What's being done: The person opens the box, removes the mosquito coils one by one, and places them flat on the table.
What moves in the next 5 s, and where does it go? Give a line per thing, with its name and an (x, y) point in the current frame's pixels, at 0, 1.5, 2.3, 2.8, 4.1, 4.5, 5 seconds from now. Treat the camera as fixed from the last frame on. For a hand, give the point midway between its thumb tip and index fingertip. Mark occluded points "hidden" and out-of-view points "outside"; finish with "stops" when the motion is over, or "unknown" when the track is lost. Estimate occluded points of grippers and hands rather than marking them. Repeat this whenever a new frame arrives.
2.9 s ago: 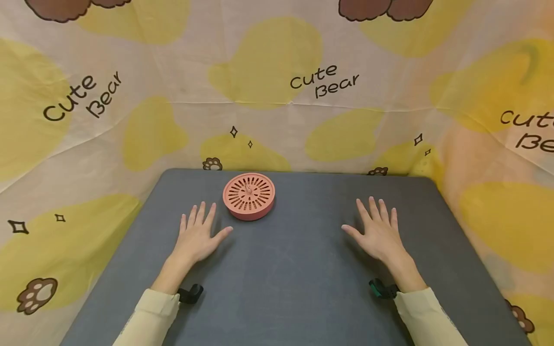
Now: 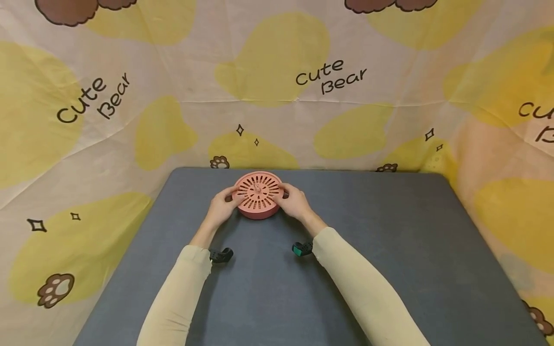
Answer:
round pink box base: (259, 201) (286, 210) (300, 216) (305, 220) (311, 229) stops
pink slotted lid: (259, 191) (286, 201) (300, 208) (305, 212) (311, 222) stops
left hand: (238, 191) (265, 200) (279, 206) (283, 210) (287, 220) stops
right hand: (272, 190) (301, 199) (317, 207) (322, 212) (330, 223) (331, 216) (311, 216)

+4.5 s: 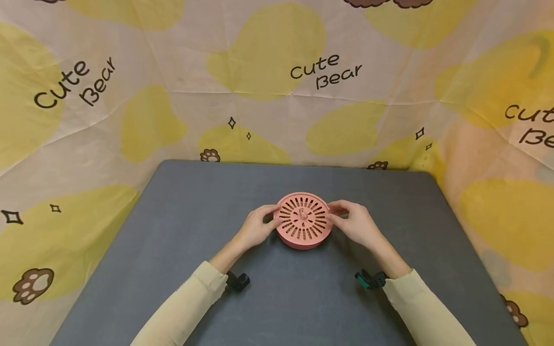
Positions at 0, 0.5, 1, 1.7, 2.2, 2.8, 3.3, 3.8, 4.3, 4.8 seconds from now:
pink slotted lid: (303, 218) (302, 218) (302, 217) (301, 218) (309, 216) (331, 208) (347, 197) (348, 187) (344, 185) (343, 188)
right hand: (323, 212) (304, 212) (295, 210) (296, 210) (304, 209) (327, 200) (344, 188) (347, 178) (343, 177) (343, 180)

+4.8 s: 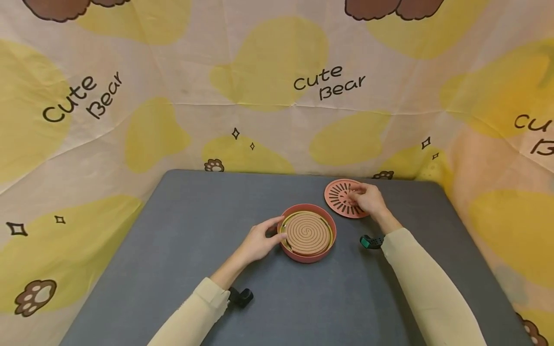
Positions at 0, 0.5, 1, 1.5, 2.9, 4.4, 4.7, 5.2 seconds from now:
tan spiral mosquito coil: (307, 233) (307, 233) (307, 233) (307, 233) (307, 233) (310, 232) (311, 230) (324, 224)
right hand: (347, 190) (350, 190) (340, 197) (318, 208) (301, 215) (308, 214) (312, 211) (325, 203)

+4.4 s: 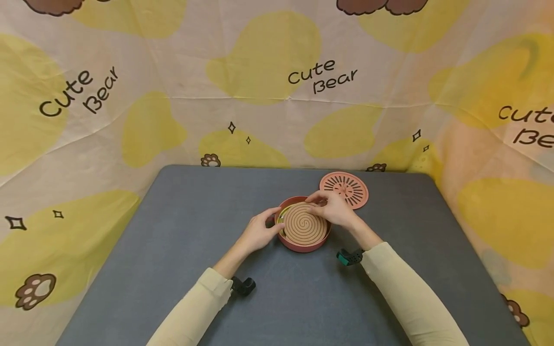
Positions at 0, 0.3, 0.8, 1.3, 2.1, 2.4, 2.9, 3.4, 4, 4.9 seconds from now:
tan spiral mosquito coil: (306, 223) (307, 221) (319, 215) (335, 214) (369, 212) (376, 210) (386, 206) (384, 210) stops
right hand: (303, 206) (307, 203) (319, 195) (337, 194) (376, 196) (386, 196) (397, 194) (396, 201) (392, 199) (348, 196)

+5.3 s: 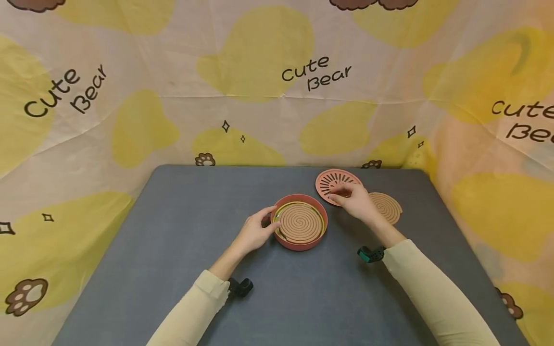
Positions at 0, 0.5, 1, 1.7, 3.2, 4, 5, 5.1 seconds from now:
tan spiral mosquito coil: (299, 222) (299, 222) (299, 222) (299, 223) (300, 223) (301, 221) (326, 211) (330, 211)
right hand: (327, 193) (309, 197) (299, 201) (291, 206) (292, 205) (294, 202) (324, 190) (328, 189)

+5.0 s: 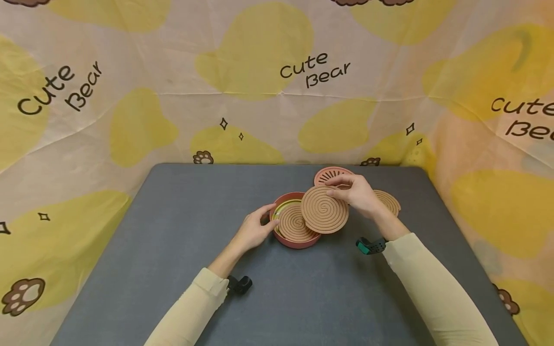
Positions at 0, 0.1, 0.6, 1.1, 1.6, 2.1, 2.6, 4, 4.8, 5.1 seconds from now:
tan spiral mosquito coil: (325, 210) (328, 209) (348, 208) (372, 207) (393, 208) (412, 215) (420, 224) stops
right hand: (323, 188) (327, 188) (349, 186) (373, 189) (400, 190) (421, 198) (427, 208) (405, 204) (362, 197) (351, 197)

